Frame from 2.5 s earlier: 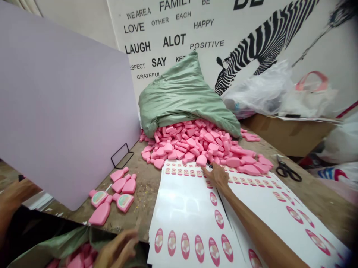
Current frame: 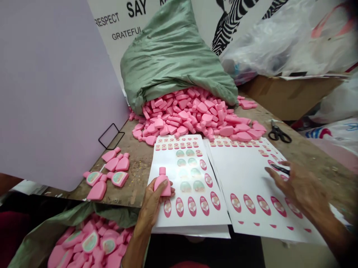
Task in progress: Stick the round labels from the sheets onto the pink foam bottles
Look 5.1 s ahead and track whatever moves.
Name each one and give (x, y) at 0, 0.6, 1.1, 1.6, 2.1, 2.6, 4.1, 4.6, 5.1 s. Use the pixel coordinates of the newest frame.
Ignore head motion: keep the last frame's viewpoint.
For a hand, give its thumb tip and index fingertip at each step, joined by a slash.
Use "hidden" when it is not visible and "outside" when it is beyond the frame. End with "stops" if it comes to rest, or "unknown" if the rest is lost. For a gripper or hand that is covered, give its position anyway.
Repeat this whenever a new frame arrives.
pink foam bottle: (162, 183) (190, 188) (192, 189) (191, 188) (191, 188) (189, 186) (190, 202) hidden hidden
round green label: (199, 186) (199, 186) (199, 186) (199, 186) (200, 184) (202, 185) (188, 203) hidden hidden
small black tweezers: hidden (224, 182) (210, 183) (209, 185) (211, 184) (219, 186) (200, 178) (213, 138) (231, 164)
left hand: (167, 180)/(168, 179) (194, 183)/(194, 184) (197, 184)/(196, 185) (195, 183)/(196, 184) (194, 183)/(195, 182) (184, 178)/(192, 179) (199, 208)/(201, 192) unknown

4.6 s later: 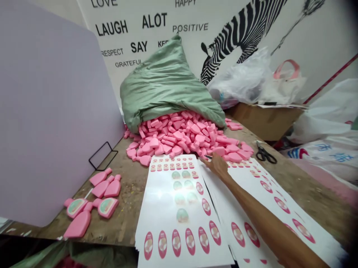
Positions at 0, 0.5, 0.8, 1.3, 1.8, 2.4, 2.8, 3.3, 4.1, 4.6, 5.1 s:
pink foam bottle: hidden (208, 199) outside (173, 226) (172, 226) (171, 225) (170, 224) (171, 223) (178, 231) hidden hidden
round green label: (182, 216) (182, 216) (182, 216) (182, 216) (182, 216) (182, 221) (173, 228) (173, 226) (179, 232) hidden hidden
small black tweezers: (208, 159) (227, 189) (219, 236) (193, 208) (194, 211) (198, 214) (192, 221) (191, 220) (188, 212) (210, 157) (210, 158)
right hand: (204, 157)/(210, 157) (220, 199)/(217, 197) (218, 262)/(205, 240) (192, 208)/(193, 210) (188, 211)/(192, 211) (188, 213)/(188, 210) (179, 220)/(178, 217) (179, 219)/(179, 216) (173, 227)/(177, 199) (210, 161)/(208, 151) (212, 162)/(208, 152)

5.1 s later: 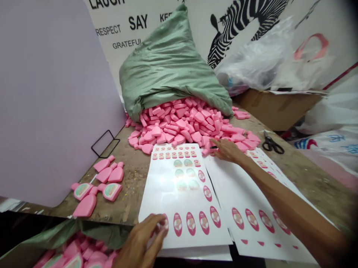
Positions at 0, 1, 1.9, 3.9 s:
round green label: (193, 185) (193, 185) (193, 185) (181, 193)
small black tweezers: (214, 147) (207, 181) (205, 181) (198, 191)
left hand: (172, 231)/(175, 222) (179, 182)/(183, 183) (190, 184)/(186, 180) (184, 191)/(185, 185)
right hand: (215, 152)/(212, 141) (205, 180)/(205, 181) (200, 181)/(203, 182) (187, 192)/(188, 189)

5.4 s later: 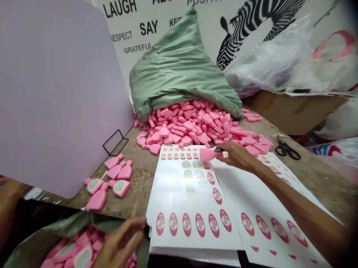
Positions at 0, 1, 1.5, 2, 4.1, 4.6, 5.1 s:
pink foam bottle: (208, 155) (182, 192) (181, 191) (180, 190) hidden hidden hidden
pink foam bottle: hidden hidden hidden hidden (226, 153) (190, 185) (195, 177)
small black tweezers: (219, 150) (199, 183) (203, 184) (202, 187) (233, 150) (211, 166) (209, 171)
left hand: (152, 214)/(152, 206) (185, 184)/(186, 185) (184, 183)/(185, 184) (170, 182)/(182, 183) (169, 217)/(161, 199) (197, 179)/(195, 181) (200, 171)/(198, 174)
right hand: (219, 158)/(215, 153) (197, 182)/(199, 185) (195, 184)/(200, 185) (192, 185)/(190, 184) (222, 152)/(225, 150) (209, 166)/(209, 167) (207, 170)/(207, 172)

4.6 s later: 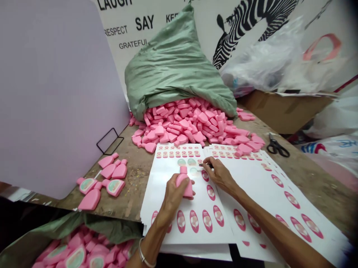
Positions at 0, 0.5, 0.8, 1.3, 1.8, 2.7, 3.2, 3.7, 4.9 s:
pink foam bottle: (185, 183) (190, 175) (190, 175) (189, 174) (188, 177) (187, 177) (160, 210) hidden hidden
pink foam bottle: hidden hidden hidden hidden hidden hidden hidden (216, 165) (176, 176)
round green label: (194, 172) (194, 172) (194, 172) (196, 168) (191, 176) (189, 178) (159, 215) hidden hidden
small black tweezers: (206, 165) (204, 168) (203, 168) (209, 168) (206, 174) (206, 168) (222, 160) (226, 158) (191, 167)
left hand: (191, 177)/(190, 179) (195, 169)/(193, 172) (197, 169)/(193, 172) (194, 168)/(192, 170) (179, 165)/(193, 169) (195, 180)/(194, 172) (171, 216)/(167, 204) (147, 215)/(144, 203) (179, 170)/(179, 169)
right hand: (204, 164)/(204, 165) (202, 168)/(202, 170) (200, 168)/(201, 168) (202, 166)/(207, 168) (196, 172)/(194, 172) (191, 174)/(197, 160) (219, 162)/(218, 154) (216, 158)/(219, 158) (187, 167)/(190, 167)

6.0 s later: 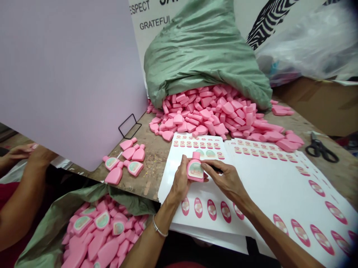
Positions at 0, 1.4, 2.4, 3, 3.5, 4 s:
round green label: (196, 170) (197, 172) (199, 172) (198, 173) (200, 176) (209, 169)
small black tweezers: (214, 168) (220, 170) (216, 173) (218, 173) (215, 174) (227, 170)
left hand: (185, 155)/(201, 160) (188, 160)/(202, 162) (194, 163)/(197, 160) (188, 161)/(196, 159) (197, 170)/(193, 163) (190, 161)/(202, 163)
right hand: (203, 165)/(200, 164) (213, 170)/(213, 168) (207, 171)/(212, 173) (208, 171)/(209, 171) (204, 173)/(208, 181) (214, 168)/(218, 177)

